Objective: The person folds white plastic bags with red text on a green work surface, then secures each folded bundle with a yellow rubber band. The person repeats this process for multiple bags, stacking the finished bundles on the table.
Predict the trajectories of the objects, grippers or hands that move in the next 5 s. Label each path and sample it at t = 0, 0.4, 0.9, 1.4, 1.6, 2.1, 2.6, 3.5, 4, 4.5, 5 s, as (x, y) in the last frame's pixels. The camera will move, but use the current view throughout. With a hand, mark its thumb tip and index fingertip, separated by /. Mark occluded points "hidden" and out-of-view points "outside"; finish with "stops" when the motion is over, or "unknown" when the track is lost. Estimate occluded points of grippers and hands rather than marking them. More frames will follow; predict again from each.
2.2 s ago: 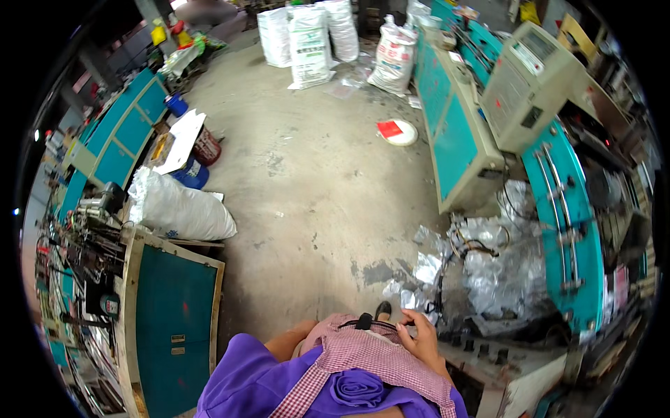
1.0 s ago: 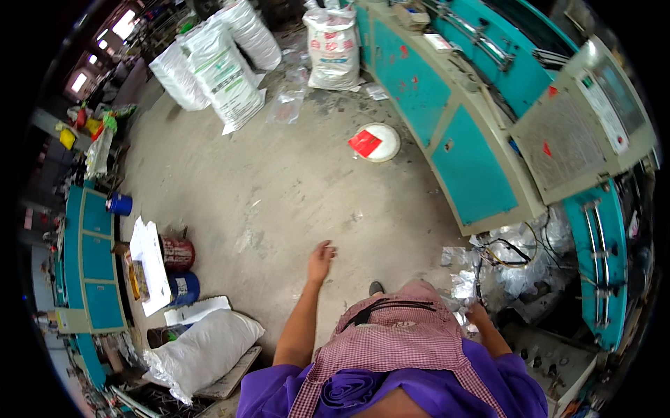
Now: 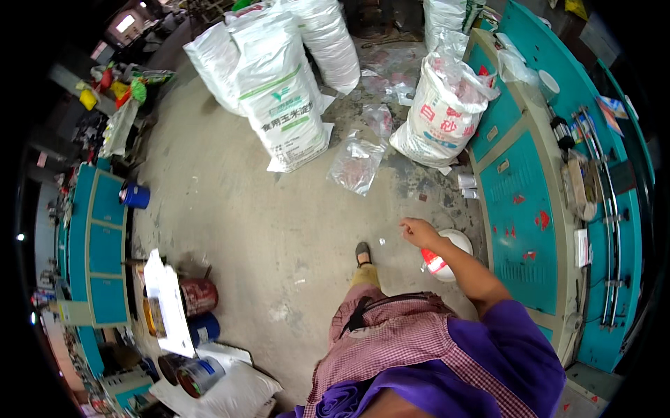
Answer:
white bag stack with red print: hidden hidden hidden hidden hidden (588, 121) (588, 121) (588, 121) (588, 121) (579, 119) (561, 79)
folded white bag bundle: hidden hidden hidden hidden hidden (571, 81) (571, 81) (571, 81) (595, 116) stops
folded white bag bundle: hidden hidden hidden hidden hidden hidden (576, 84) (576, 84) (591, 107) (596, 117) (596, 117)
folded white bag bundle: hidden hidden hidden hidden hidden hidden (587, 92) (587, 92) (600, 113) (604, 127) (604, 127)
folded white bag bundle: hidden hidden hidden hidden hidden hidden (587, 86) (587, 86) (600, 108) (601, 114) (601, 114)
folded white bag bundle: hidden hidden hidden hidden hidden hidden (586, 87) (586, 87) (600, 110) (605, 118) (605, 118)
left hand: (326, 358)/(326, 358) (264, 175)/(264, 172) (286, 169)/(284, 170) (357, 21)/(359, 22) (381, 7)/(382, 8) outside/(425, 1) (501, 18)/(504, 21) (576, 72)/(573, 74) (586, 96)/(589, 100) (587, 103)/(594, 106) (551, 67)/(555, 70)
right hand: (403, 231)/(401, 224) (441, 186)/(443, 184) (411, 48)/(412, 48) (462, 31)/(465, 33) (480, 31)/(486, 32) (500, 42)/(510, 45) (494, 38)/(503, 43) (550, 67)/(555, 76) (581, 103)/(589, 112) (568, 101)/(569, 101) (530, 55)/(542, 61)

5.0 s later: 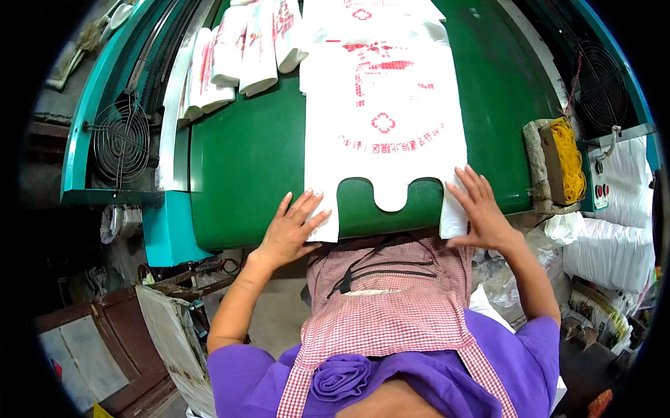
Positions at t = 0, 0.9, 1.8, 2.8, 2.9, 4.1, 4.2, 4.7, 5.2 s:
white bag stack with red print: (382, 120) (387, 118) (394, 144) (395, 181) (400, 174) (381, 163) (375, 170) (229, 68) (230, 69)
white bag stack with red print: (366, 16) (366, 16) (366, 16) (366, 16) (366, 16) (366, 16) (366, 16) (373, 15) (384, 111)
yellow rubber band: hidden hidden hidden hidden hidden (459, 108) (476, 114) (307, 66) (227, 65)
left hand: (316, 247)/(330, 212) (381, 193)/(401, 181) (367, 190)/(376, 179) (343, 176)/(342, 157) (364, 159)/(367, 137) (366, 160)/(373, 134) (360, 172)/(361, 138) (225, 88)/(221, 68) (321, 247)/(343, 216)
right hand: (456, 224)/(449, 180) (414, 153)/(410, 131) (458, 149)/(443, 140) (430, 180)/(435, 169) (436, 155)/(440, 144) (477, 106)/(470, 111) (487, 104)/(474, 111) (377, 62)/(375, 57) (447, 236)/(434, 188)

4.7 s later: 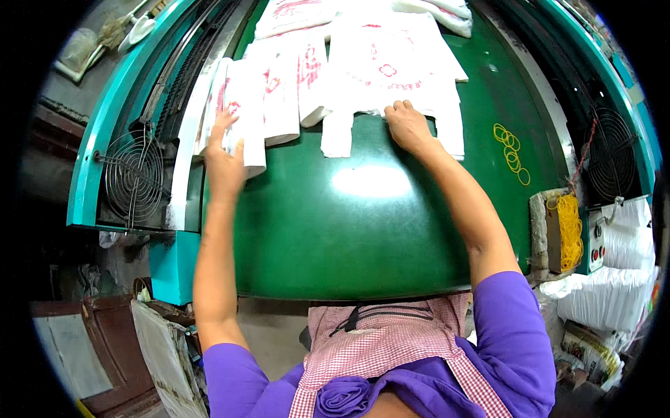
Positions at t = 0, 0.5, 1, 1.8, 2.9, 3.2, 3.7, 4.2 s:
white bag stack with red print: (245, 117) (253, 129) stops
white bag stack with red print: (389, 68) (397, 180) (404, 190) (397, 189) (401, 226) (399, 244) (404, 245) (391, 278)
yellow rubber band: (328, 139) (243, 116) (243, 116) (243, 116) hidden hidden hidden hidden
left hand: (241, 141)/(237, 118) (325, 303)/(349, 279) (390, 222)/(386, 207) (392, 207)/(393, 199) (384, 243)/(400, 231) (386, 262)/(395, 249) (385, 235)/(386, 212) (373, 276)/(370, 253)
right hand: (392, 123)/(390, 116) (445, 299)/(437, 257) (458, 273)/(451, 263) (407, 243)/(410, 205) (448, 246)/(427, 240) (449, 278)/(444, 243) (446, 212)/(448, 200) (471, 171)/(470, 165)

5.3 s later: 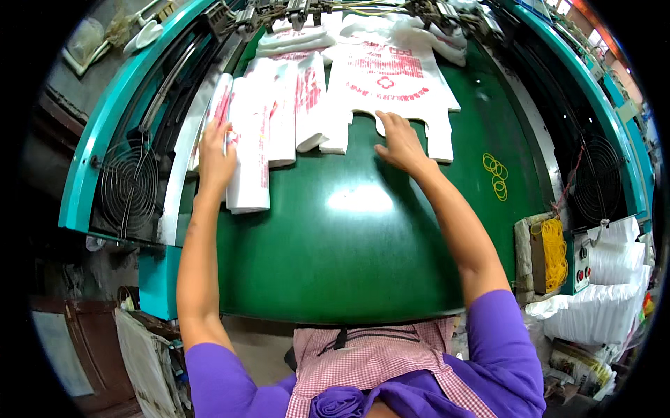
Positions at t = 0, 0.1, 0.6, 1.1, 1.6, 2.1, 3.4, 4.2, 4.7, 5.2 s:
white bag stack with red print: (249, 144) (262, 138) (268, 149) stops
white bag stack with red print: (387, 78) (396, 80) (401, 214) (400, 212) (399, 209) (398, 206) (412, 277) (385, 302) (391, 248) (325, 240)
yellow rubber band: hidden hidden hidden hidden hidden hidden hidden (501, 172) (394, 230) (332, 208)
left hand: (233, 146)/(229, 125) (263, 169)/(265, 148) (310, 325)/(339, 297) (383, 242)/(379, 237) (380, 279)/(395, 267) (385, 263)/(401, 240) (354, 299)/(376, 280) (359, 306)/(356, 286) (357, 248)/(372, 228) (302, 221)/(304, 199)
right hand: (380, 143)/(380, 112) (394, 130)/(391, 127) (438, 317)/(432, 282) (448, 277)/(444, 266) (415, 245)/(416, 221) (414, 260)/(418, 234) (412, 314)/(416, 281) (506, 179)/(509, 177) (444, 222)/(439, 201) (334, 262)/(325, 252)

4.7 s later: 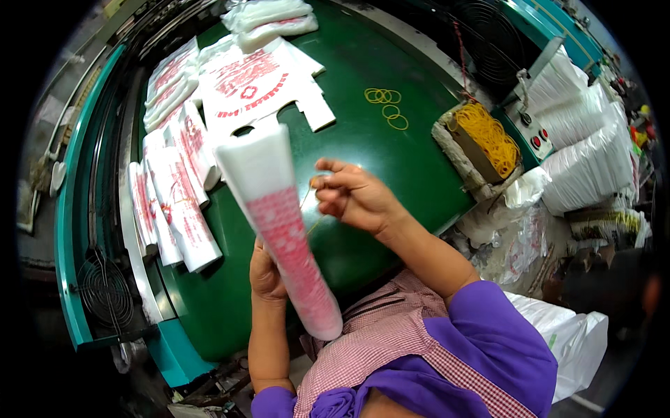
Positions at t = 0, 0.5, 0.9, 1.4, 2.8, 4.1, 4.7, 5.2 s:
white bag stack with red print: (283, 230) (263, 251) (160, 225) (149, 249) stops
white bag stack with red print: (251, 86) (251, 86) (257, 86) (298, 171) (306, 204) (318, 240) (324, 242) (329, 256)
yellow rubber band: (310, 209) (231, 225) (186, 235) (148, 244) stops
left hand: (270, 245)/(279, 220) (240, 247)/(231, 228) (167, 234)/(157, 217) (304, 300)/(296, 261) (321, 225)/(319, 218) (304, 252)/(308, 240) (299, 239)/(288, 225) (306, 269)/(302, 253)
right hand: (328, 178)/(314, 162) (255, 267)/(243, 263) (264, 144)/(256, 127) (348, 240)/(333, 231) (344, 224)/(329, 192) (390, 218)/(365, 221) (355, 203)/(357, 196) (357, 144)/(358, 137)

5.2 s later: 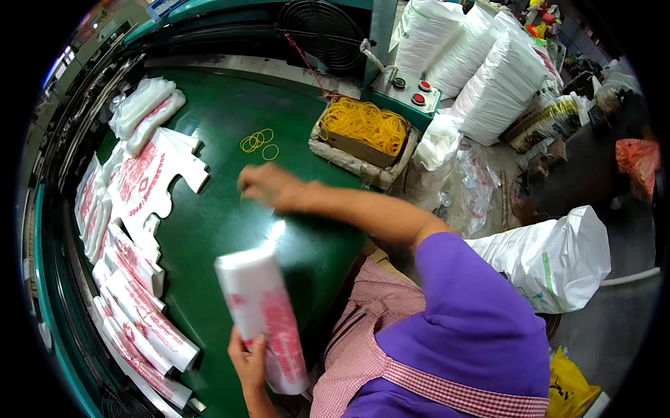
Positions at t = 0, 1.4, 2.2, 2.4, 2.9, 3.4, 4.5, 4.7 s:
white bag stack with red print: (264, 319) (131, 349) (144, 359) stops
white bag stack with red print: (147, 183) (142, 185) (228, 263) (225, 268) (229, 257) (233, 250) (245, 311) (240, 308)
yellow rubber band: (243, 193) (148, 354) stops
left hand: (260, 334)/(251, 321) (190, 350)/(175, 337) (295, 371)/(277, 345) (276, 351)/(272, 338) (281, 329)/(269, 306) (242, 283)/(243, 283) (252, 333)/(250, 319) (251, 317)/(249, 303)
right hand: (247, 202)/(245, 195) (177, 202)/(176, 201) (360, 246)/(331, 243) (360, 248)/(341, 249) (278, 297)/(273, 286) (269, 299)/(248, 275) (300, 271)/(283, 287) (308, 264)/(289, 277)

